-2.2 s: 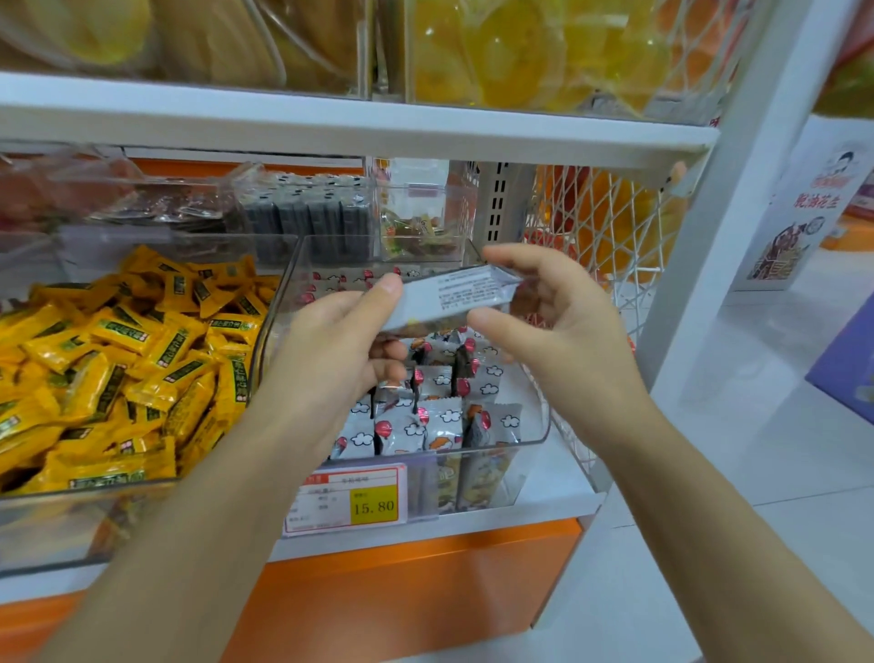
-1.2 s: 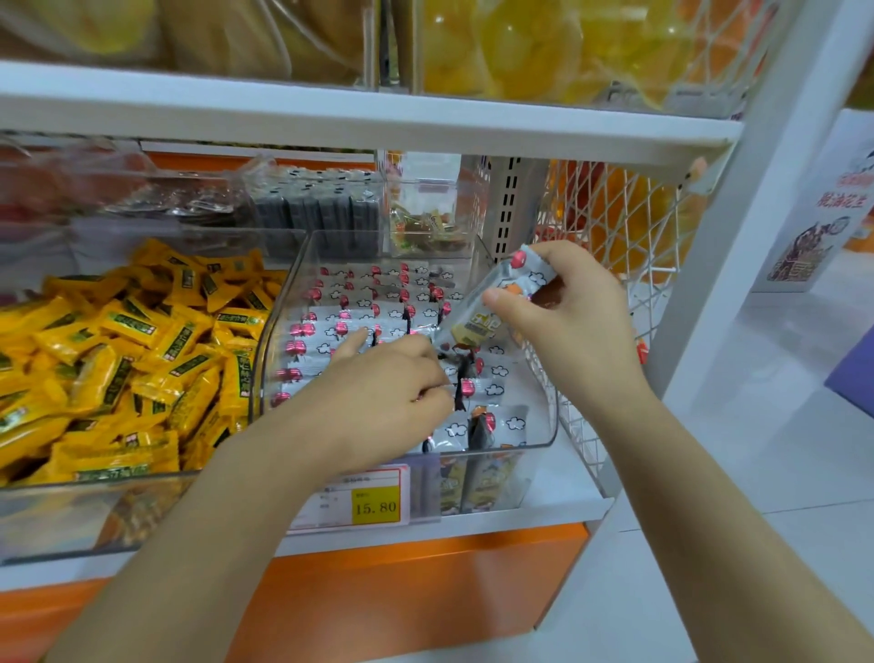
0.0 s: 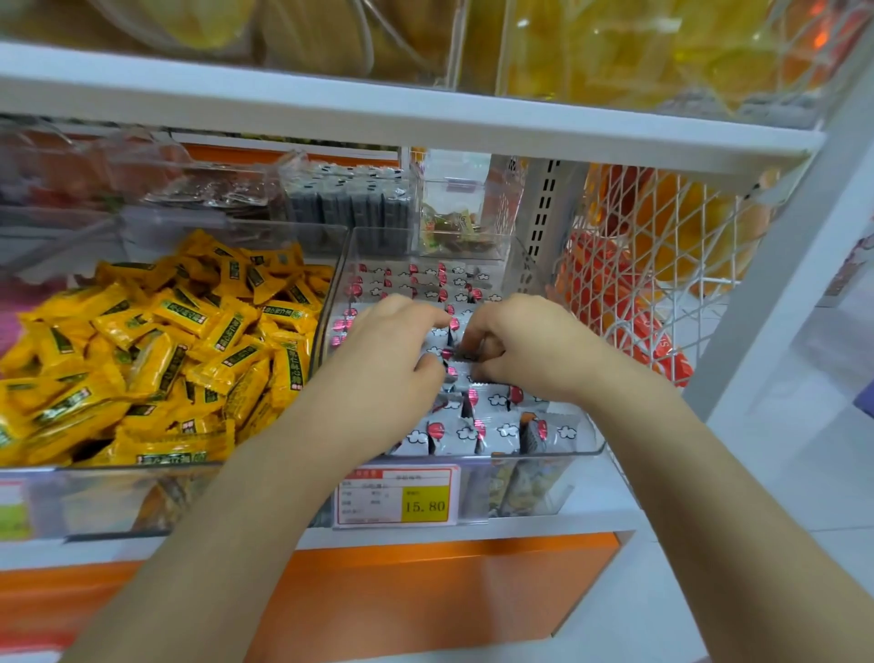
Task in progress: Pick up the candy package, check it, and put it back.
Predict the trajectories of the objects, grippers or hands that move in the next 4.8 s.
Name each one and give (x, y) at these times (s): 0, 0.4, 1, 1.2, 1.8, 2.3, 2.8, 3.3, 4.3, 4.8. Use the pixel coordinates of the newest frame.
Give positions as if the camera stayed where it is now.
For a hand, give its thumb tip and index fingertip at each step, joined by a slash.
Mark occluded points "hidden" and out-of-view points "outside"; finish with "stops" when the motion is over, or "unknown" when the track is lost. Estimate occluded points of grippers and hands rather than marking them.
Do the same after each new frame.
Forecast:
silver cartoon candy packet: hidden (474, 330) (471, 326) (474, 327) (496, 280) (513, 329) (551, 273) (488, 267) (503, 271) (506, 290)
left hand: (430, 340)/(455, 295) (430, 339)/(455, 292) (426, 333)/(448, 279) (427, 333)/(449, 280) (425, 326)/(449, 276) (436, 331)/(456, 280) (442, 310)/(459, 262) (398, 276)/(424, 278) (444, 301)/(457, 268) (459, 297)/(460, 255)
right hand: (467, 365)/(456, 347) (475, 303)/(470, 322) (466, 317)/(469, 317) (467, 316)/(473, 317) (534, 254)/(540, 256) (554, 273)/(555, 273) (611, 237)/(614, 240) (561, 281)/(545, 258) (567, 285)/(574, 270) (546, 293)/(546, 250)

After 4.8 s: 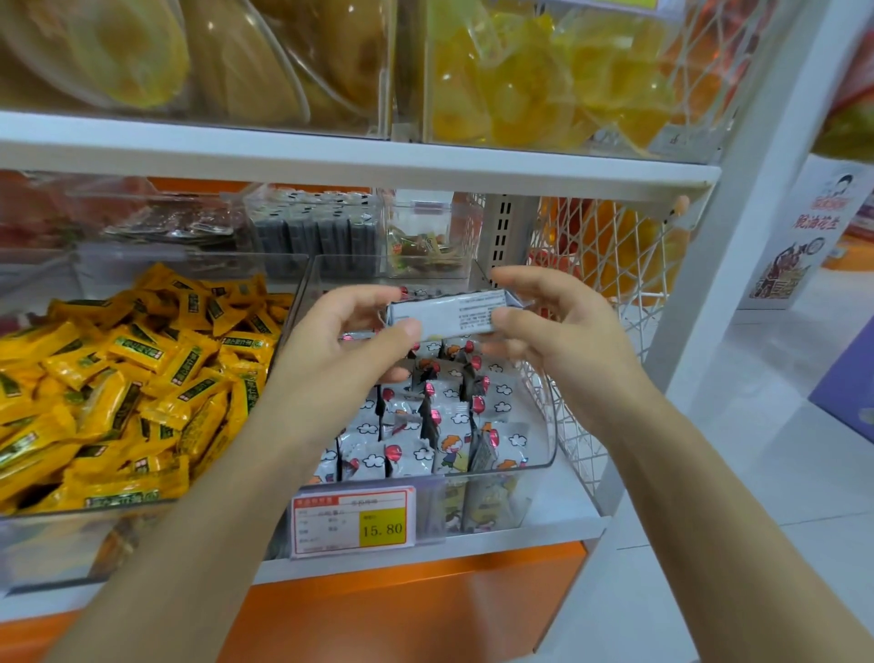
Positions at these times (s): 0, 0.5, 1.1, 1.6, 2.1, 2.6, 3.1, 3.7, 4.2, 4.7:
silver cartoon candy packet: (451, 316) (458, 336) (427, 328) (504, 290) (497, 299) (453, 319) (426, 342) (425, 352) (425, 352) hidden
silver cartoon candy packet: hidden hidden hidden hidden hidden hidden hidden hidden (424, 312) (451, 306)
left hand: (408, 323)/(407, 283) (421, 338)/(422, 309) (378, 309)/(387, 332) (402, 314)/(410, 289) (453, 359)/(440, 367) (430, 386)/(428, 393) (432, 385)/(441, 393) (377, 338)/(400, 316) (370, 332)/(388, 297) (375, 317)/(367, 278)
right hand: (493, 315)/(489, 276) (489, 298)/(497, 322) (460, 316)/(455, 282) (515, 270)/(529, 254) (501, 273)/(510, 270) (438, 286)/(457, 262) (418, 341)/(423, 350) (455, 301)/(425, 302) (426, 289)/(423, 296) (506, 261)/(509, 263)

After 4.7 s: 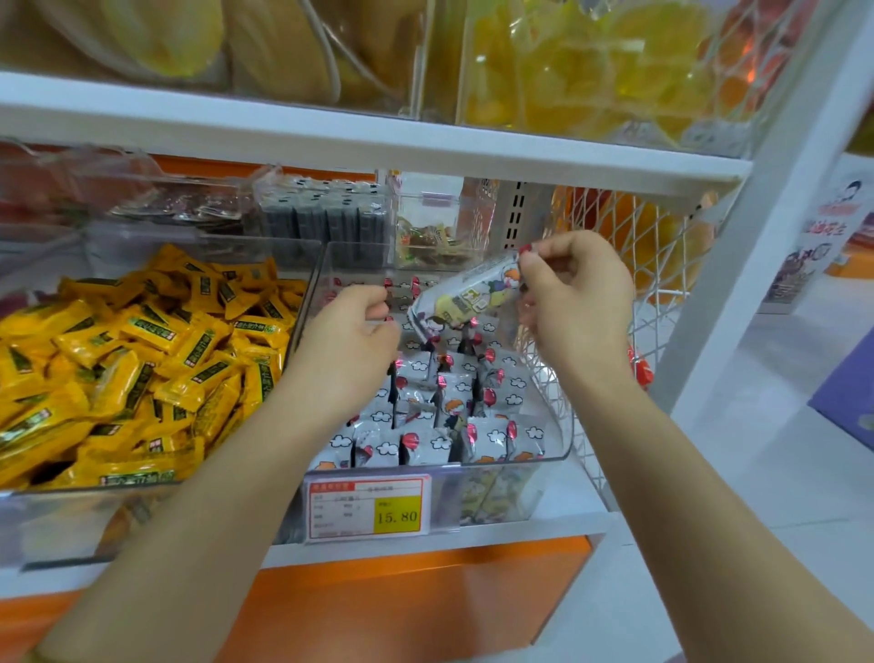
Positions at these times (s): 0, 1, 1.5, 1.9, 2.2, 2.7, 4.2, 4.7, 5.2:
silver cartoon candy packet: (468, 295) (451, 284) (481, 279) (486, 293) (462, 303) (468, 325) (516, 280) (482, 280) (437, 314)
left hand: (392, 305)/(384, 265) (365, 272)/(388, 291) (416, 317)/(428, 290) (421, 312)/(428, 295) (398, 318)/(415, 279) (428, 311)/(433, 289) (477, 345)/(457, 317) (465, 372)/(462, 336) (455, 385)/(462, 351)
right hand: (526, 252)/(530, 253) (518, 287)/(520, 287) (555, 282)/(547, 274) (549, 257)/(522, 283) (512, 306)/(498, 279) (496, 297)/(496, 307) (531, 260)/(540, 275) (481, 257)/(500, 248) (419, 319)/(428, 299)

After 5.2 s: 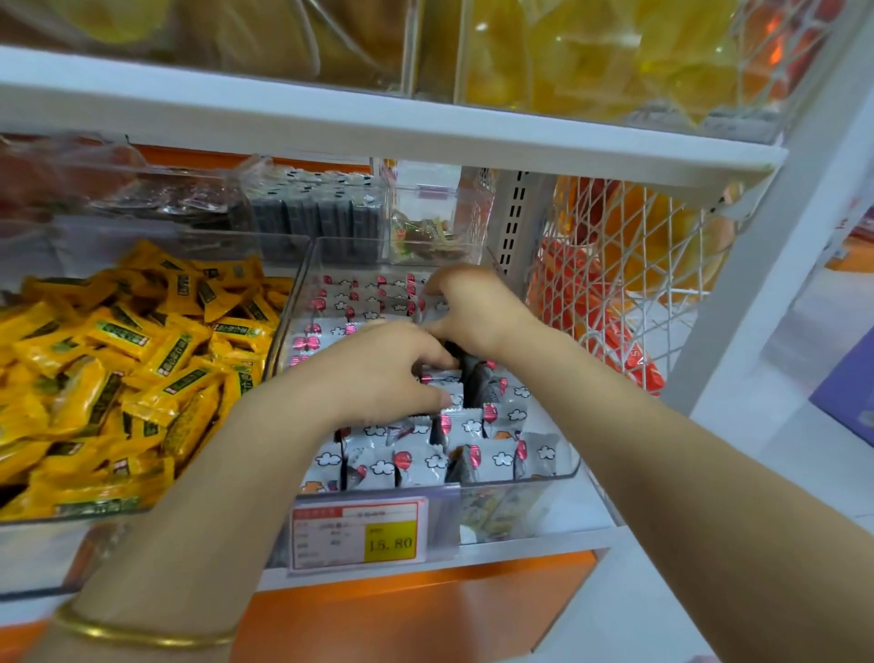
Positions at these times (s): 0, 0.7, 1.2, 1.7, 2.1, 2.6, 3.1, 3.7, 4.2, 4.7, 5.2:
silver cartoon candy packet: hidden hidden (434, 280) (461, 292) (453, 285) (466, 286) (483, 296) (473, 305) (488, 297) (483, 322) (470, 330)
left hand: (454, 393)/(461, 355) (425, 338)/(418, 315) (397, 290)/(393, 254) (384, 285)/(399, 285) (370, 268)/(385, 292) (394, 314)/(407, 285) (409, 314)/(423, 289) (429, 302)/(415, 257) (425, 297)/(419, 271) (454, 305)/(462, 269) (430, 284)/(425, 329)
right hand: (415, 320)/(425, 298) (456, 276)/(424, 271) (448, 238)/(447, 249) (527, 268)/(524, 274) (518, 295)/(504, 284) (541, 296)/(536, 281) (561, 264)/(557, 289) (516, 299)/(517, 267) (535, 289)/(523, 278) (513, 290)/(517, 310) (507, 294)/(500, 314)

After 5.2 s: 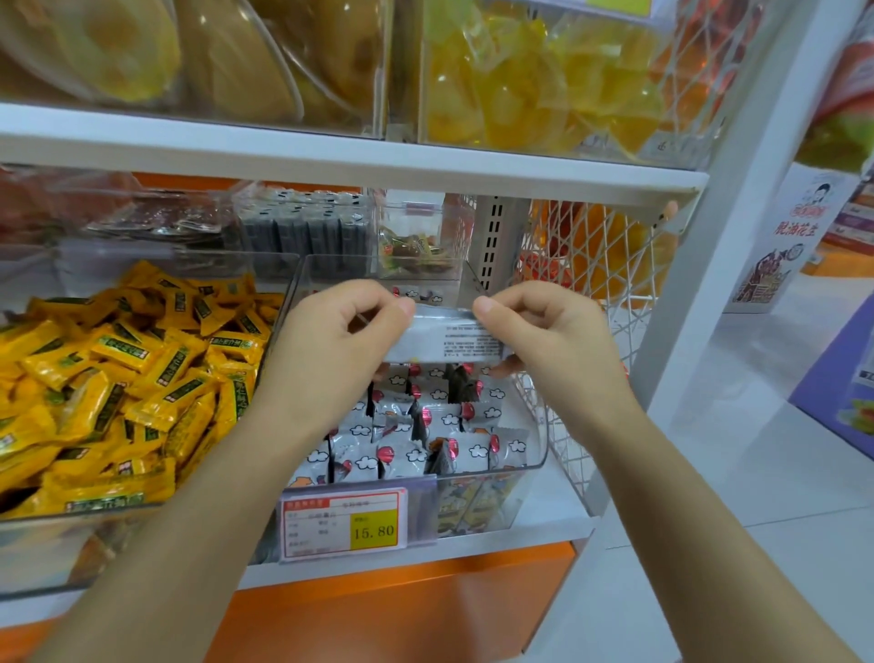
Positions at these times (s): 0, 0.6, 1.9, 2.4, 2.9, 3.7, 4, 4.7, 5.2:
silver cartoon candy packet: (442, 336) (427, 326) hidden hidden hidden hidden hidden hidden hidden
silver cartoon candy packet: hidden hidden hidden (406, 297) (434, 304) (425, 314) (450, 306) (449, 297) (448, 312)
left hand: (405, 296)/(402, 336) (379, 287)/(393, 323) (416, 355)/(399, 327) (406, 348)/(388, 342) (369, 303)/(394, 309) (339, 288)/(367, 315) (371, 295)/(382, 301) (373, 314)/(382, 284) (391, 308)/(399, 288)
right hand: (474, 303)/(470, 322) (465, 336)/(460, 298) (420, 295)/(400, 303) (401, 283)/(409, 289) (490, 277)/(487, 283) (492, 297)/(489, 299) (522, 280)/(518, 301) (517, 316)/(509, 268) (503, 301)/(523, 303)

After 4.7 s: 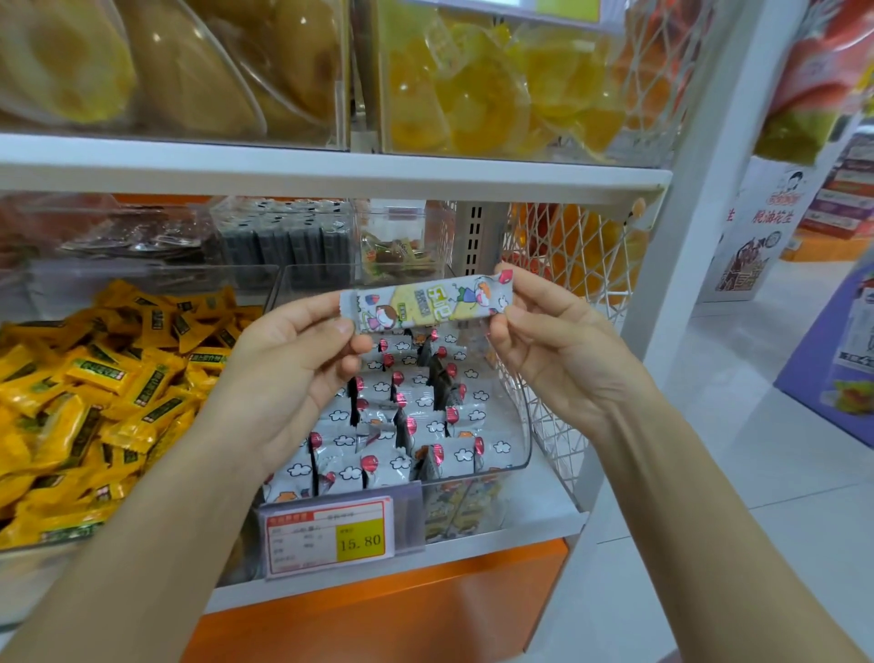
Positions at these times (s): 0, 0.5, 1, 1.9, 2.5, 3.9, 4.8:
silver cartoon candy packet: (426, 303) (425, 318) (426, 337) (485, 295) (417, 291) hidden hidden
silver cartoon candy packet: hidden hidden hidden hidden hidden (387, 299) (370, 334)
left hand: (351, 323)/(359, 293) (368, 318)/(376, 296) (386, 333)/(392, 296) (362, 312)/(370, 294) (362, 332)/(392, 323) (374, 331)/(354, 280) (391, 341)/(387, 318)
right hand: (494, 319)/(485, 272) (480, 305)/(498, 306) (459, 320)/(453, 311) (495, 282)/(506, 279) (413, 265)/(423, 255) (431, 255)/(429, 262) (396, 318)/(404, 320)

